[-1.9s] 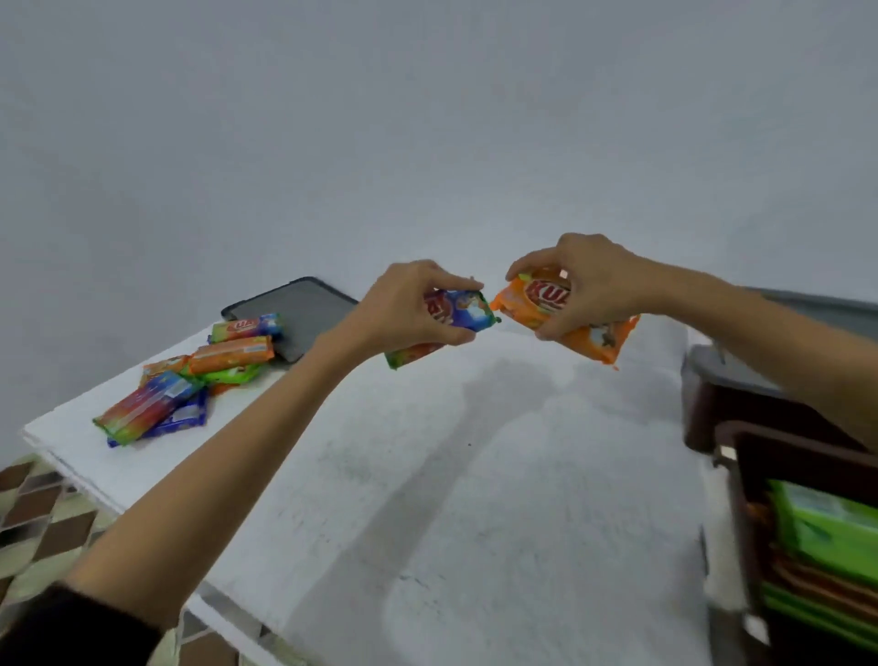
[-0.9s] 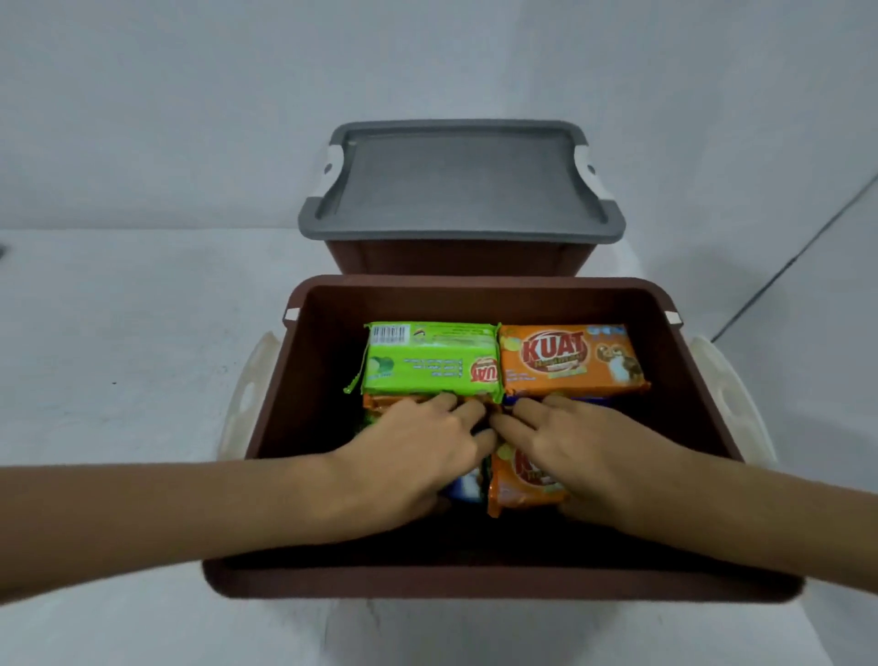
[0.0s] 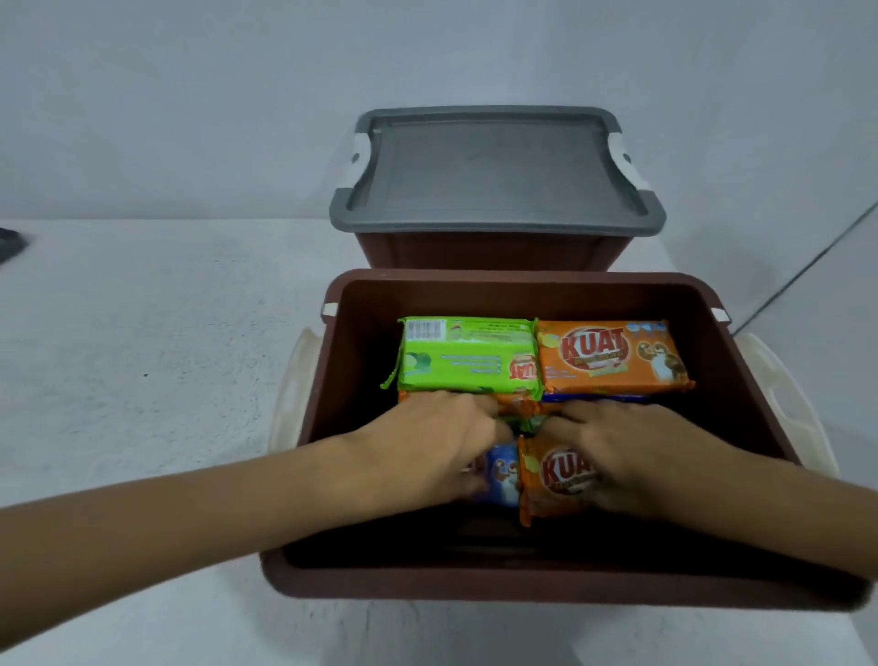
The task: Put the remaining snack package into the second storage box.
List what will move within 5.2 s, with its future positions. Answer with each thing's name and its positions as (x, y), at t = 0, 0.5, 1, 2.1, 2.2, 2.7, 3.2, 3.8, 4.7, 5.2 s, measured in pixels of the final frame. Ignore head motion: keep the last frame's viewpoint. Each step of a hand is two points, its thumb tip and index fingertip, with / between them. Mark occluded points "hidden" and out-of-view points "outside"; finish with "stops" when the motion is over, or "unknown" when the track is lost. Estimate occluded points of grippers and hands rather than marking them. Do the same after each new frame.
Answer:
orange snack pack: (587, 477) hidden hidden hidden hidden hidden (588, 502) hidden hidden hidden
rainbow snack pack: outside outside outside outside outside (38, 252) (425, 416) (476, 470) (455, 462) (455, 462)
orange snack pack: outside outside outside outside outside (222, 237) (594, 436) (603, 473) (585, 474) (585, 474)
left hand: (494, 468)/(516, 432) (124, 289)/(149, 248) outside outside outside (111, 275)/(105, 173) (468, 467)/(511, 363) (453, 490)/(490, 439) (351, 326)/(364, 284) outside
right hand: (560, 479)/(506, 411) (215, 346)/(125, 265) outside outside outside (213, 292)/(145, 185) (565, 480)/(472, 378) (577, 474)/(518, 403) (403, 324)/(373, 262) outside

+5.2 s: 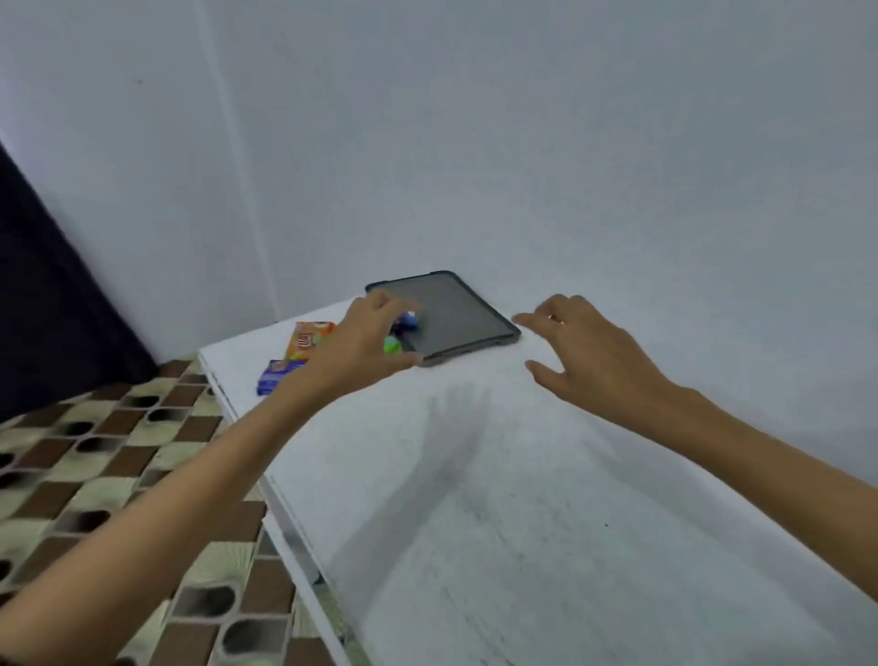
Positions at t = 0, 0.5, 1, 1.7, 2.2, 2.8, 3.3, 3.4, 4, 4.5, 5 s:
blue snack pack: (281, 375) (315, 381) (311, 390) (404, 353) outside outside outside outside outside stops
green snack pack: (391, 345) (351, 341) (360, 359) (514, 389) outside hidden hidden hidden hidden hidden hidden
rainbow snack pack: (403, 320) (403, 320) (403, 320) (403, 320) (403, 320) (403, 320) (403, 320) (403, 320) (403, 320) (403, 320) (384, 312)
left hand: (419, 357)/(419, 308) (320, 393)/(316, 350) (321, 403)/(324, 363) (430, 378)/(443, 323) outside outside outside outside outside (382, 326)/(380, 302) (375, 336)/(327, 320)
right hand: (522, 350)/(510, 302) (351, 352)/(346, 322) (354, 373)/(341, 332) (492, 407)/(480, 336) outside unknown

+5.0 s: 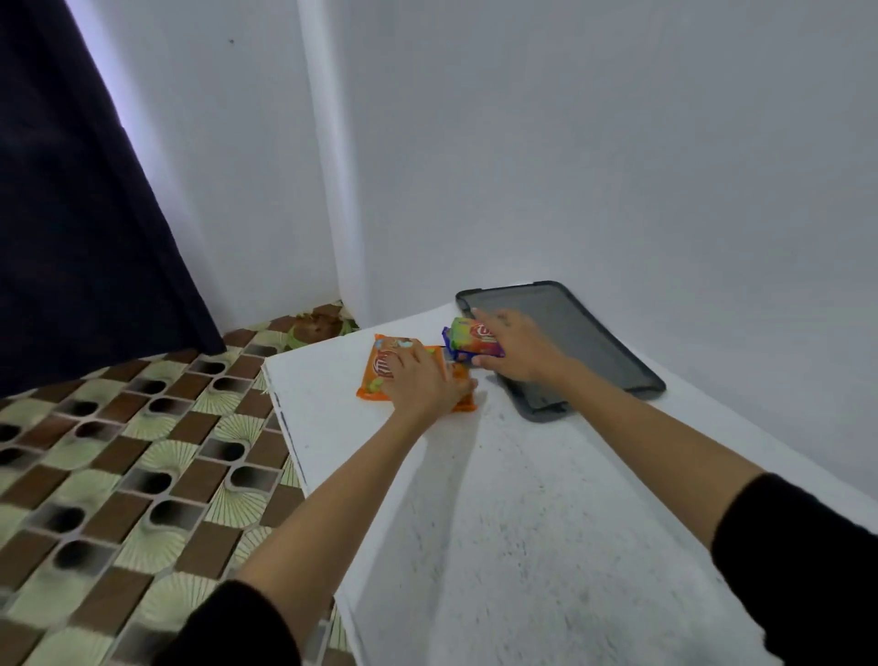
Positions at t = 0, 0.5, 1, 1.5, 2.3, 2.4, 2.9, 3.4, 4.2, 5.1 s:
orange snack pack: (450, 380) (441, 394) (439, 433) (529, 424) hidden hidden hidden hidden hidden hidden
rainbow snack pack: (483, 336) (495, 357) (511, 380) (698, 418) hidden hidden hidden hidden hidden hidden
blue snack pack: (462, 352) (462, 352) (462, 352) (462, 352) (462, 352) (462, 352) (462, 352) (462, 352) (462, 352) (499, 365)
left hand: (474, 371)/(412, 341) (457, 414)/(446, 358) (465, 429)/(446, 385) (564, 439)/(562, 366) unknown
right hand: (470, 359)/(476, 307) (482, 370)/(473, 326) (485, 395)/(481, 337) (649, 432)/(631, 341) unknown

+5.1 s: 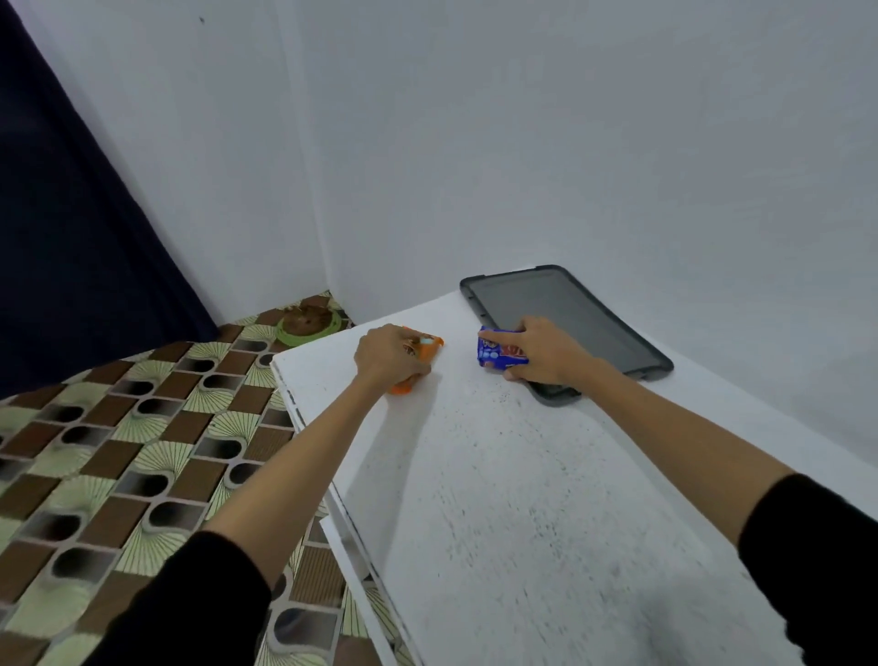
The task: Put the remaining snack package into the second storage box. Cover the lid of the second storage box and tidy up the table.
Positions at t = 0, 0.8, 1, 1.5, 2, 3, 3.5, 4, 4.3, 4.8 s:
orange snack pack: (414, 364) outside outside hidden hidden hidden hidden hidden hidden hidden
blue snack pack: (512, 352) outside outside hidden hidden hidden hidden hidden hidden hidden
gray plastic box lid: (564, 327) (564, 327) (564, 327) (564, 327) (564, 327) (564, 327) (564, 327) (564, 327) (554, 329) (579, 385)
left hand: (428, 362)/(418, 331) outside unknown
right hand: (498, 369)/(481, 325) outside unknown

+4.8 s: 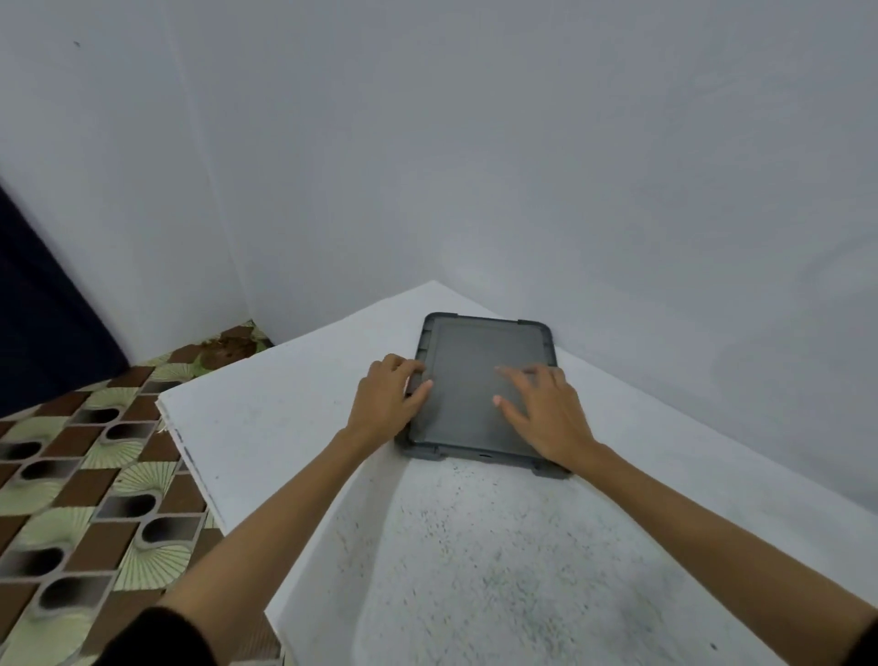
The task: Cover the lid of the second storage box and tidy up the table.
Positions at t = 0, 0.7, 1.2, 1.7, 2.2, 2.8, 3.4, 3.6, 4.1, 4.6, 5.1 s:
gray plastic box lid: (484, 389) (511, 376) (760, 355) outside outside hidden outside outside outside hidden hidden
left hand: (430, 377)/(422, 366) (486, 413)/(459, 365) (799, 469)/(719, 375) unknown
right hand: (497, 391)/(500, 366) (533, 401)/(559, 369) outside unknown

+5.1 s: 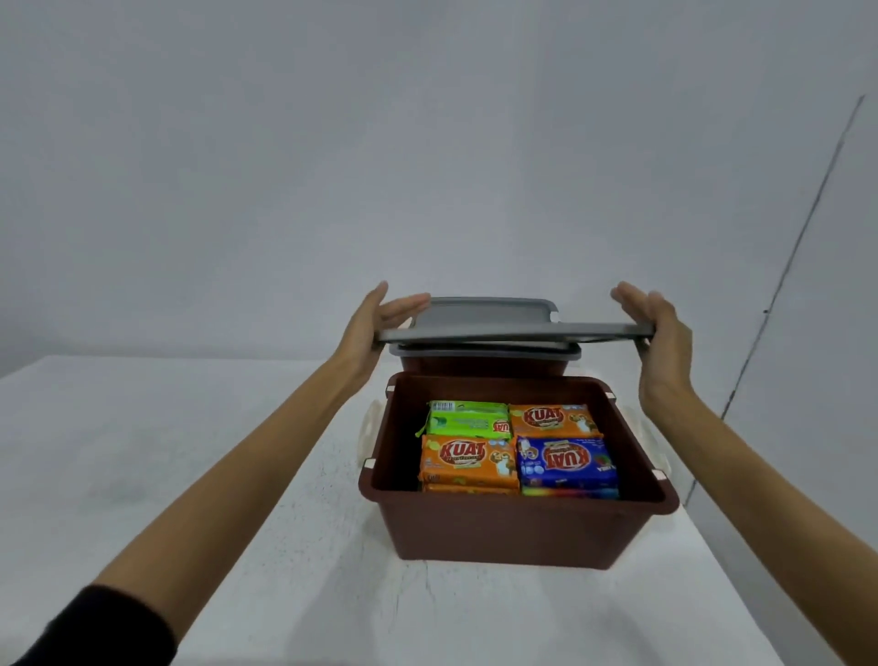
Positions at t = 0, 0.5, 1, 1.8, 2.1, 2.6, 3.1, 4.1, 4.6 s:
gray plastic box lid: (512, 332) (505, 420) (511, 434) (507, 433) (508, 434) (506, 433) (507, 432) (334, 441) (243, 443)
brown plastic storage box: (512, 478) (512, 478) (512, 478) (512, 478) (512, 478) (509, 495) (505, 494) (340, 502) (252, 505)
left hand: (390, 288)/(430, 303) (426, 419)/(429, 400) (407, 398)/(376, 380) (483, 424)/(436, 375) (483, 426)/(452, 386) (439, 419)/(419, 384) (423, 423)/(418, 392) (231, 442)/(252, 400) (127, 447)/(153, 400)
right hand: (642, 293)/(613, 286) (619, 441)/(621, 408) (635, 405)/(635, 392) (566, 440)/(578, 389) (567, 431)/(564, 387) (574, 408)/(571, 387) (593, 440)/(590, 404) (406, 459)/(416, 424) (306, 460)/(326, 428)

